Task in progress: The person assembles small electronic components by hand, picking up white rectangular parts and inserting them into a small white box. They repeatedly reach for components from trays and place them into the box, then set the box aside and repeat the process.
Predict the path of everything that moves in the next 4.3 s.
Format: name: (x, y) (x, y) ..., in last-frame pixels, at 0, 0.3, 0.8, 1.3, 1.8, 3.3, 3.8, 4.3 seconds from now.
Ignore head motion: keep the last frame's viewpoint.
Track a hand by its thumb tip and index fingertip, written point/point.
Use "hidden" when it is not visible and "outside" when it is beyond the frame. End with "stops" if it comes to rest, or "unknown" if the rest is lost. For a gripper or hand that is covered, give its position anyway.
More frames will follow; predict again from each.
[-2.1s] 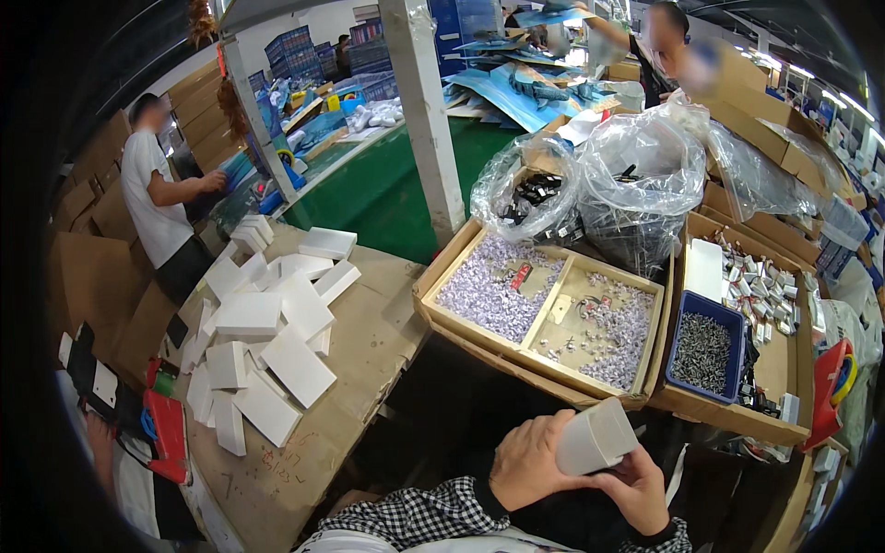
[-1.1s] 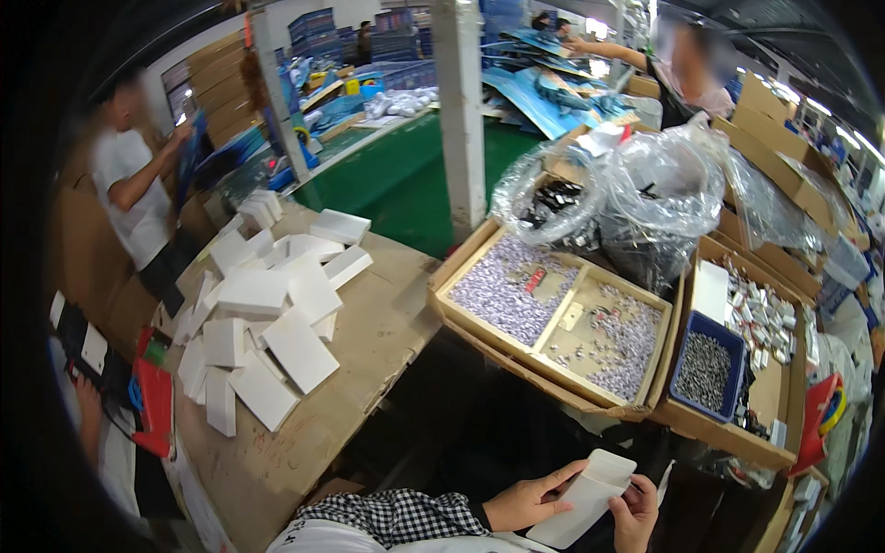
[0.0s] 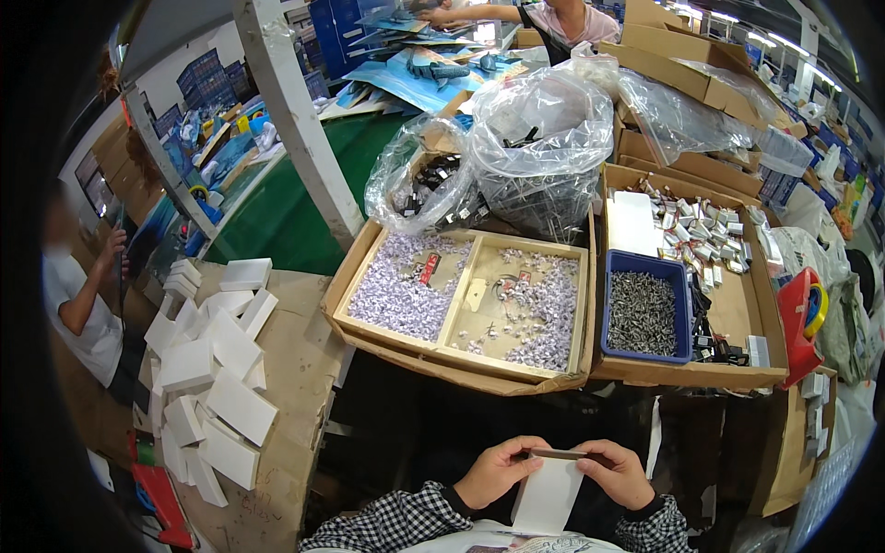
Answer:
small white cardboard box: (548, 494) (550, 499) (554, 487) (560, 458) (552, 493) (550, 494) stops
piece of clear tape: hidden hidden hidden hidden hidden (813, 347) (823, 334) (799, 375)
left hand: (541, 462)/(550, 446) (546, 467)/(555, 459) (561, 460)/(552, 429) (561, 477)/(544, 419) (555, 478)/(547, 433) (547, 475)/(554, 460) stops
right hand: (580, 467)/(575, 449) (584, 472)/(579, 461) (574, 459)/(569, 439) (573, 444)/(572, 424) (564, 471)/(558, 443) (824, 345)/(819, 343) (833, 334)/(823, 343) (815, 369)/(807, 370)

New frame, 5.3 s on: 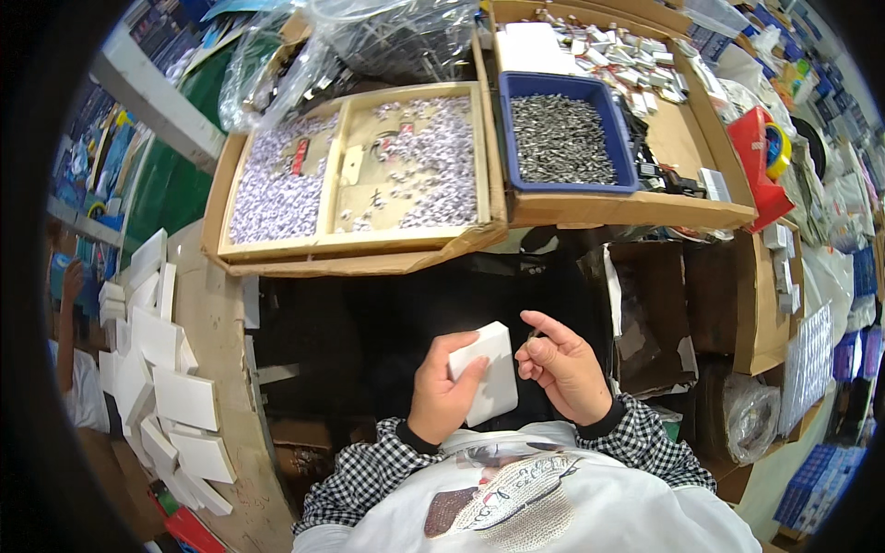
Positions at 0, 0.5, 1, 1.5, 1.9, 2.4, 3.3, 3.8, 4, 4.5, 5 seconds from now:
small white cardboard box: (487, 373) (488, 356) (495, 363) (481, 373) (491, 365) (534, 373) (539, 359) (531, 351) (527, 351) (519, 351) (510, 349)
piece of clear tape: (530, 336) (502, 342) (497, 347) hidden hidden hidden hidden hidden hidden hidden hidden
small flat white packet: hidden hidden hidden hidden hidden (721, 185) (719, 187) (696, 112) (666, 104) (658, 140) (639, 205)
left hand: (484, 366)/(475, 341) (491, 373)/(474, 320) (487, 380)/(489, 340) (471, 354)/(465, 340) (470, 332)/(475, 315) (513, 398)/(526, 317) (535, 408)/(536, 334) (527, 389)/(530, 328) unknown
right hand: (536, 342)/(524, 324) (511, 345)/(507, 323) (506, 345)/(505, 322) (492, 388)/(491, 349) (501, 375)/(502, 313) (526, 355)/(512, 314) (717, 184)/(719, 177) (707, 111)/(700, 87) (671, 91)/(668, 86) (656, 90)/(659, 93) (665, 92)/(665, 92)

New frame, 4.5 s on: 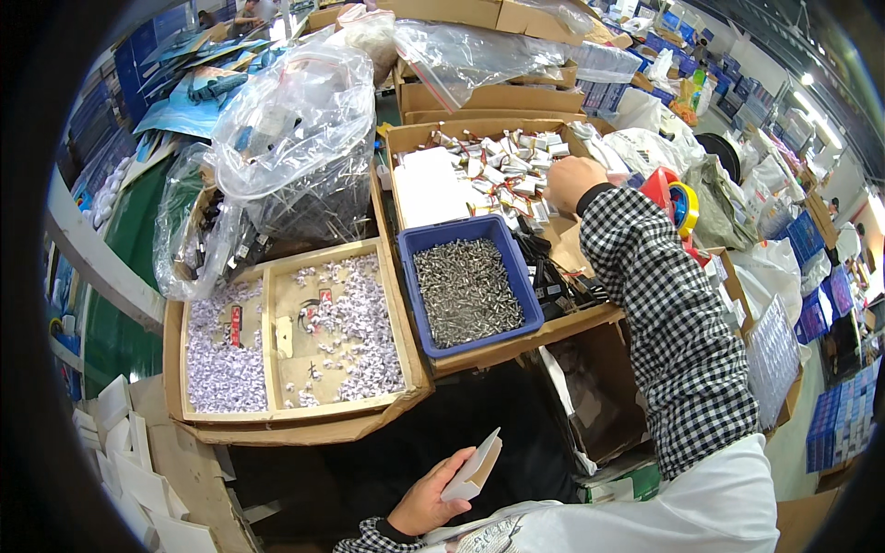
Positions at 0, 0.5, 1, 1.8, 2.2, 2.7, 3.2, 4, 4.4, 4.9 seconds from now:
small white cardboard box: (473, 469) (464, 469) (475, 504) (465, 499) (452, 490) (464, 482) (463, 480) (442, 467) stops
small flat white packet: (556, 264) (541, 348) (510, 468) (460, 484) (453, 475) (466, 472) (466, 470) (442, 459) hidden hidden
small silver battery: hidden hidden (523, 469) (470, 484) hidden hidden hidden hidden hidden hidden
black USB charging cable: hidden hidden hidden hidden hidden (599, 284) (580, 276) (553, 259) (535, 375) (434, 476)
left hand: (475, 502)/(469, 449) (456, 504)/(460, 451) (431, 522)/(499, 484) (421, 500)/(495, 478) (409, 500)/(480, 469) (445, 504)/(489, 462) (454, 504)/(484, 461) (464, 493)/(456, 442) (451, 477)/(435, 434) (459, 480)/(438, 437)
right hand: (555, 186)/(558, 187) (564, 187)/(564, 185) (548, 425)/(526, 410) (483, 476)/(467, 469) (589, 296)/(585, 281) (602, 269)/(603, 267) (585, 284)/(581, 265) (563, 257)/(563, 252) (567, 350)/(550, 341) (477, 474)/(471, 463)

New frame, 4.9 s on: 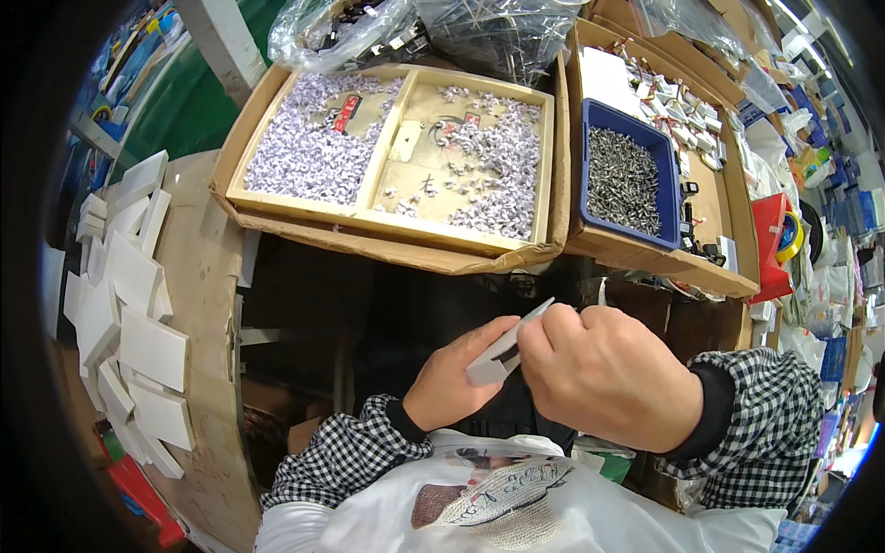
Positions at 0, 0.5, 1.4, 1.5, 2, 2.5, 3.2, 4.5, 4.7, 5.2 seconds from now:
small white cardboard box: (501, 351) (498, 353) (495, 343) (495, 349) (476, 354) (476, 348) (454, 336) (503, 341) (505, 340) (535, 360)
black USB charging cable: (509, 355) (480, 351) hidden hidden hidden hidden hidden hidden hidden hidden
tiny white plastic parts: hidden hidden hidden hidden (443, 129) (370, 106) (437, 271) hidden hidden hidden
small metal screw: hidden hidden hidden hidden hidden hidden hidden (617, 184) (627, 186) (597, 334)
left hand: (507, 375)/(513, 319) (510, 383)/(516, 336) (498, 377)/(499, 334) (495, 381)/(497, 343) (478, 385)/(484, 346) (478, 381)/(485, 341) (461, 370)/(467, 321) (507, 383)/(514, 330) (508, 380)/(518, 325) (543, 404)/(551, 347)
right hand: (561, 369)/(565, 353) (524, 338)/(494, 318) (533, 295)/(519, 275) (520, 247)/(512, 235) (452, 130)/(451, 126) (377, 107)/(377, 103) (459, 274)/(446, 258) (621, 193)/(622, 184) (634, 198)/(634, 188) (595, 349)/(605, 327)

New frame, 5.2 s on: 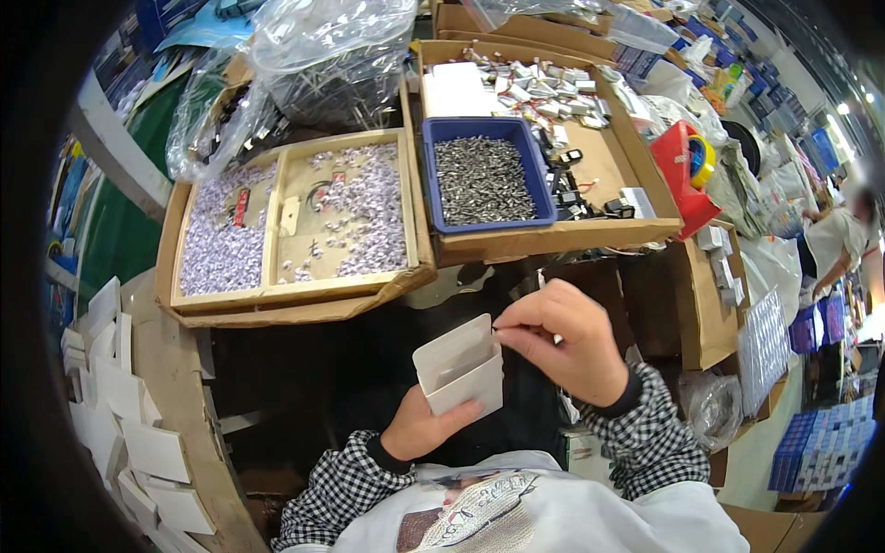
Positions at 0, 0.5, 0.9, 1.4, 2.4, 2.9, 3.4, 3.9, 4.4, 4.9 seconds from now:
small white cardboard box: (462, 371) (465, 403) (464, 416) (459, 417) (474, 425) (476, 429) (474, 425) (469, 425) (468, 421) (464, 411)
left hand: (481, 408)/(477, 354) (451, 425)/(432, 377) (445, 411)/(446, 395) (432, 392)/(429, 369) (472, 421)/(468, 381) (475, 426)/(480, 394) (463, 431)/(468, 403) (458, 427)/(459, 405) (460, 413)/(458, 393) (455, 404)/(452, 384)
right hand: (500, 344)/(499, 322) (491, 398)/(494, 362) (489, 395)/(483, 383) (485, 383)/(470, 371) (493, 397)/(483, 385) (497, 405)/(488, 391) (500, 420)/(493, 394) (491, 416)/(486, 400) (708, 233)/(702, 229) (719, 189)/(708, 192)

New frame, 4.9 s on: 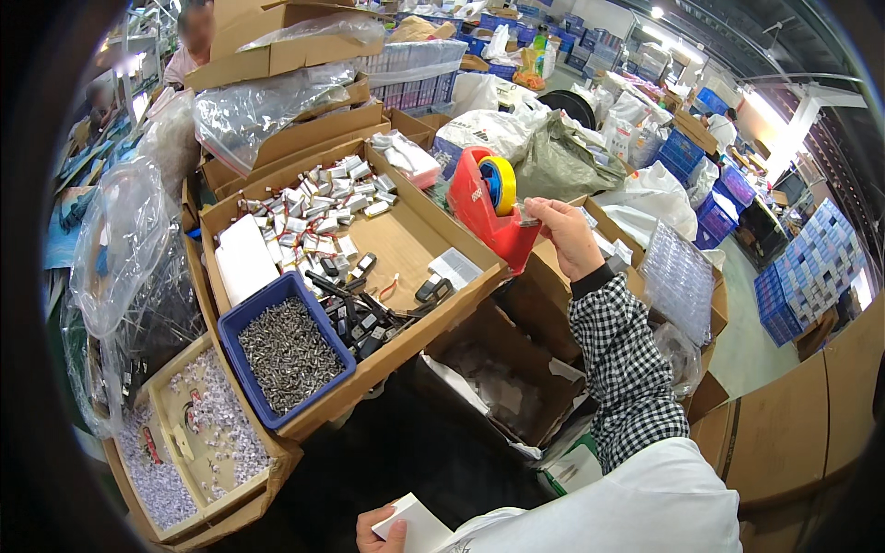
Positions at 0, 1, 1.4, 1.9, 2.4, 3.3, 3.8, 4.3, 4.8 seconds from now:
small white cardboard box: (413, 524) (410, 528) (401, 531) (395, 526) (397, 526) hidden hidden hidden hidden
piece of clear tape: (523, 207) (521, 246) (413, 497) (398, 512) (398, 515) hidden hidden hidden hidden
flat white box blank: (246, 259) (246, 259) (246, 259) (246, 259) (246, 259) (246, 259) (246, 259) (246, 259) (264, 250)
right hand: (533, 197)/(525, 205) (528, 255)/(518, 258) (420, 491)/(411, 494) (404, 512)/(393, 495) (403, 517)/(394, 496) (379, 532)/(372, 531) (394, 543)/(386, 543) (264, 263)/(266, 259) (260, 237)/(285, 225)

